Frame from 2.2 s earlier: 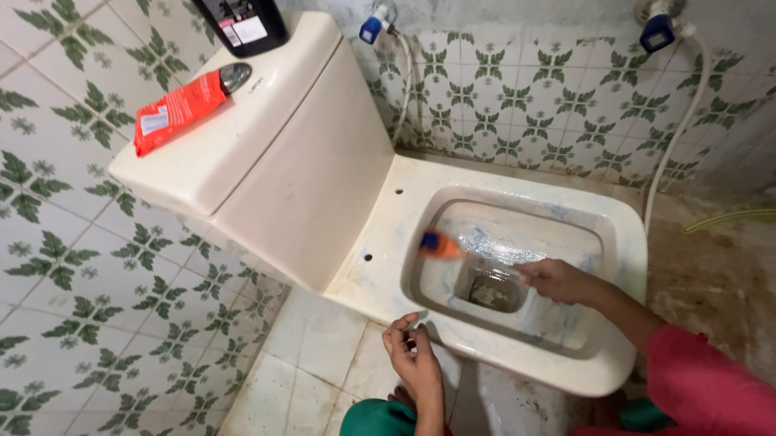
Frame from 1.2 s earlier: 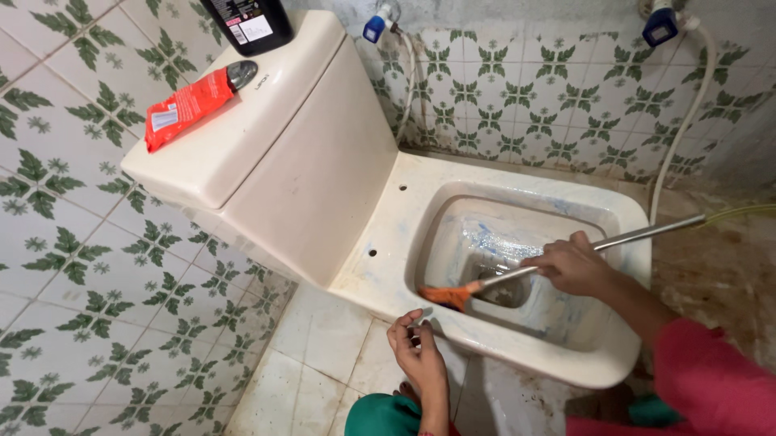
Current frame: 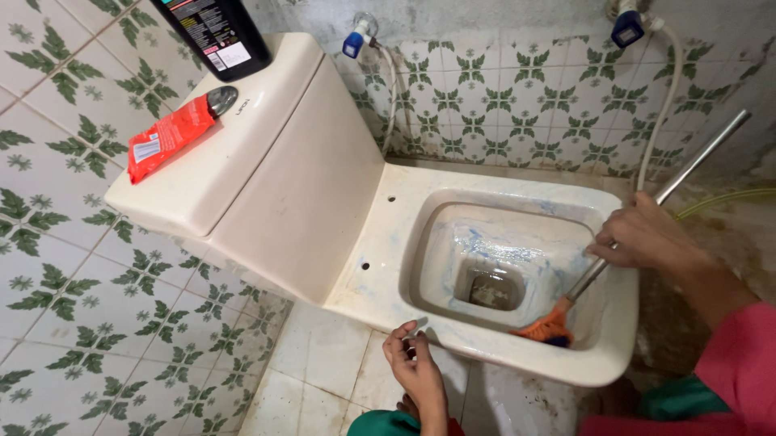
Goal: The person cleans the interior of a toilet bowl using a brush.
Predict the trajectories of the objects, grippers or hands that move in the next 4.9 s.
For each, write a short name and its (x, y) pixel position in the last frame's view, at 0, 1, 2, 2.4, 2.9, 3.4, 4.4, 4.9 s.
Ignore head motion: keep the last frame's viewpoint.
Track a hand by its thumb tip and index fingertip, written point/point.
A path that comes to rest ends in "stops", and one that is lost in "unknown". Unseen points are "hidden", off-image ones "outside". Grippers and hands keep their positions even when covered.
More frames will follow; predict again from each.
toilet brush with orange head and metal handle: (630, 233) (675, 238) (644, 236) (615, 234) (607, 253) (636, 190) (638, 182) (650, 181)
left hand: (420, 336)/(416, 327) (419, 331)/(412, 320) (414, 327)/(409, 317) stops
right hand: (593, 256)/(609, 259) (637, 272)/(640, 272) (604, 260)/(612, 263) (584, 262)/(587, 262) (595, 298)/(585, 284) (591, 229)/(610, 223) (612, 210)/(607, 206) (616, 203)/(625, 205)

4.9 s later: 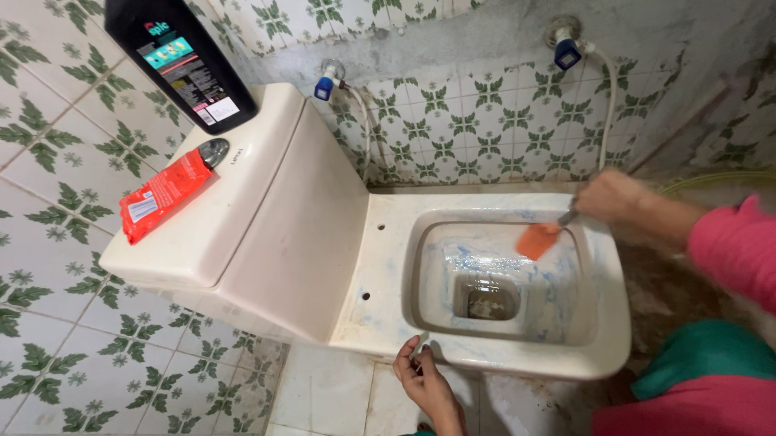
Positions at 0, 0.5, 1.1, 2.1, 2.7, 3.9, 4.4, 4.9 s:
toilet brush with orange head and metal handle: (616, 179) (618, 176) (612, 185) (540, 210) (578, 260) (557, 276) (524, 254) (512, 248)
left hand: (424, 352)/(418, 340) (422, 348)/(417, 338) (421, 350)/(414, 340) (423, 351)/(414, 342) (427, 353)/(420, 343) (427, 351)/(420, 341) (436, 351)/(428, 341) (503, 267)/(490, 252)
right hand: (590, 203)/(599, 203) (595, 203)/(604, 207) (581, 214)/(551, 200) (512, 226)/(496, 213) (535, 263)/(528, 254) (532, 287)/(535, 287) (510, 269)/(513, 270) (505, 271)/(508, 265)

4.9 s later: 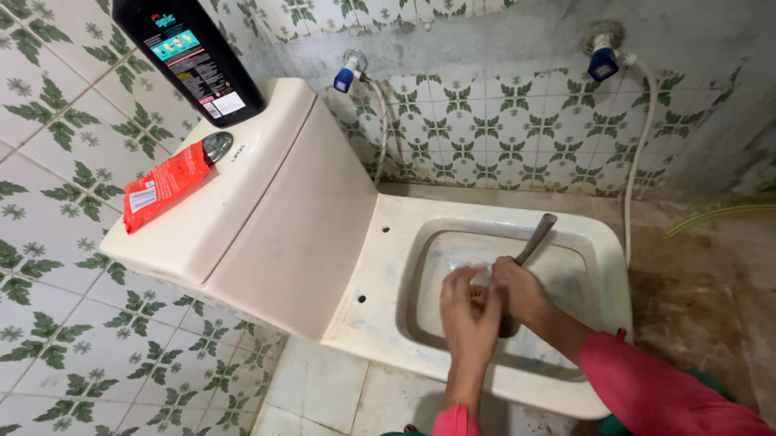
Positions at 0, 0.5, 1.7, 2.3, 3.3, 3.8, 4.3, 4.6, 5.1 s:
toilet brush with orange head and metal handle: (514, 264) (475, 277) (476, 276) (451, 268) (449, 268) (447, 268) (452, 259) (457, 265) (457, 265)
small pale plastic piece: hidden hidden (530, 251) (534, 255) (534, 264) (539, 265) (536, 268) stops
left hand: (493, 291)/(482, 273) (475, 239)/(475, 243) (455, 245)/(469, 266) (417, 235)/(435, 253) (409, 234)/(428, 254) (396, 232)/(418, 247) (402, 220)/(421, 238) (418, 230)/(435, 247) (420, 227)/(438, 243)
right hand: (503, 287)/(507, 281) (496, 304)/(490, 302) (524, 255)/(520, 248) (530, 261)/(524, 255) (537, 267)/(531, 262) (539, 270)/(533, 266) (536, 272)/(531, 266) stops

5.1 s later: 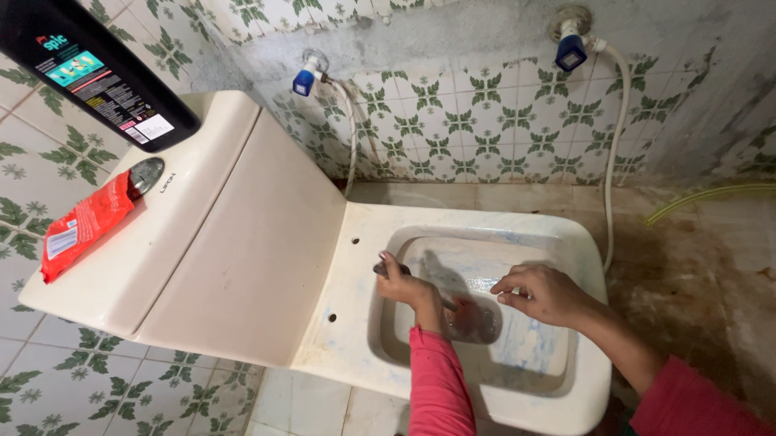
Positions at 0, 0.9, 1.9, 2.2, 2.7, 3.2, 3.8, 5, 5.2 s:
toilet brush with orange head and metal handle: (421, 291) (422, 287) (433, 284) (445, 286) (460, 294) (470, 291) (477, 292) (491, 279) (495, 289)
left hand: (380, 252)/(400, 268) (381, 250)/(400, 266) (407, 243)/(421, 260) (420, 246)/(429, 268) (453, 265)/(456, 285) (469, 260)/(469, 286) (482, 260)/(480, 285) (504, 258)/(503, 274) (520, 273)/(519, 285)
right hand: (501, 299)/(495, 290) (504, 298)/(498, 289) (508, 301)/(500, 291) (508, 301)/(501, 292) (510, 298)/(505, 288) (511, 295)/(507, 286) (513, 297)/(509, 289) (517, 292)/(514, 282) (516, 290)/(518, 276)

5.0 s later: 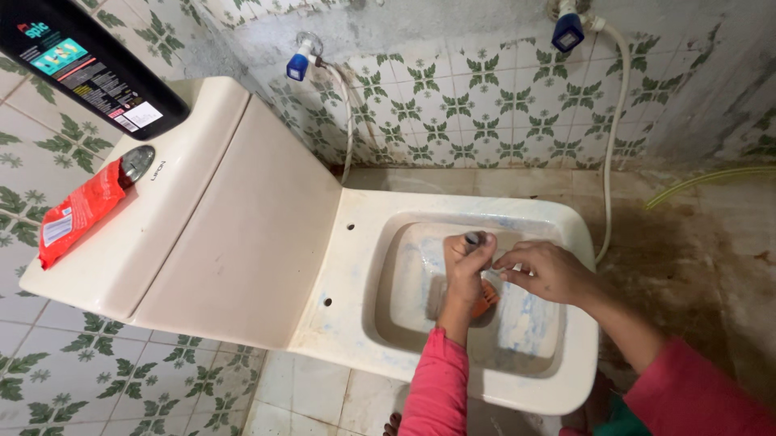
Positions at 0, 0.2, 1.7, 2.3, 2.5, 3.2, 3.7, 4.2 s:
toilet brush with orange head and metal handle: (478, 266) (482, 277) (449, 296) (436, 286) (443, 290) (428, 287) stops
left hand: (491, 246)/(490, 261) (507, 260)/(506, 272) (474, 289)/(458, 295) (455, 262)/(447, 264) (465, 276)/(456, 272) (440, 248)/(424, 280) (449, 257)/(432, 286) (447, 266)/(433, 291)
right hand: (505, 279)/(503, 269) (504, 277)/(507, 263) (448, 306)/(446, 298) (433, 293)/(427, 283) (442, 302)/(437, 290) (423, 292)/(416, 291) (428, 295)/(428, 283) (422, 302)/(427, 288)

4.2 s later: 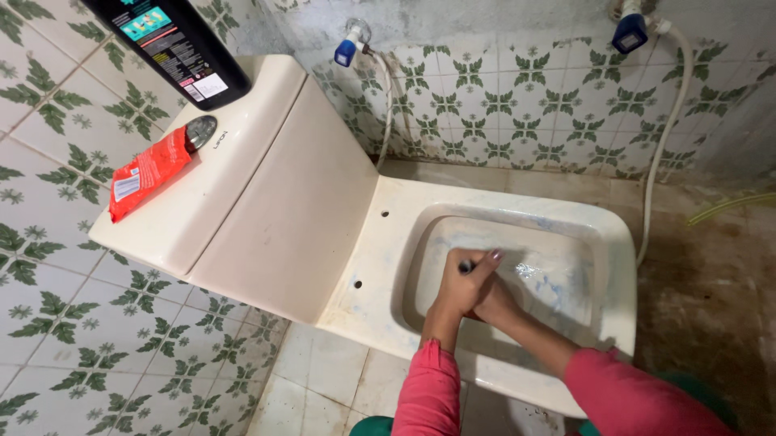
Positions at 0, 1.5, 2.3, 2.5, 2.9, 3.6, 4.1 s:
toilet brush with orange head and metal handle: (469, 281) (472, 284) (468, 276) (467, 274) (454, 271) stops
left hand: (498, 256)/(479, 280) (490, 252)/(484, 277) (478, 259)/(473, 258) (462, 254)/(472, 262) (447, 254)/(459, 262) (441, 256)/(452, 268) (443, 251)/(454, 267)

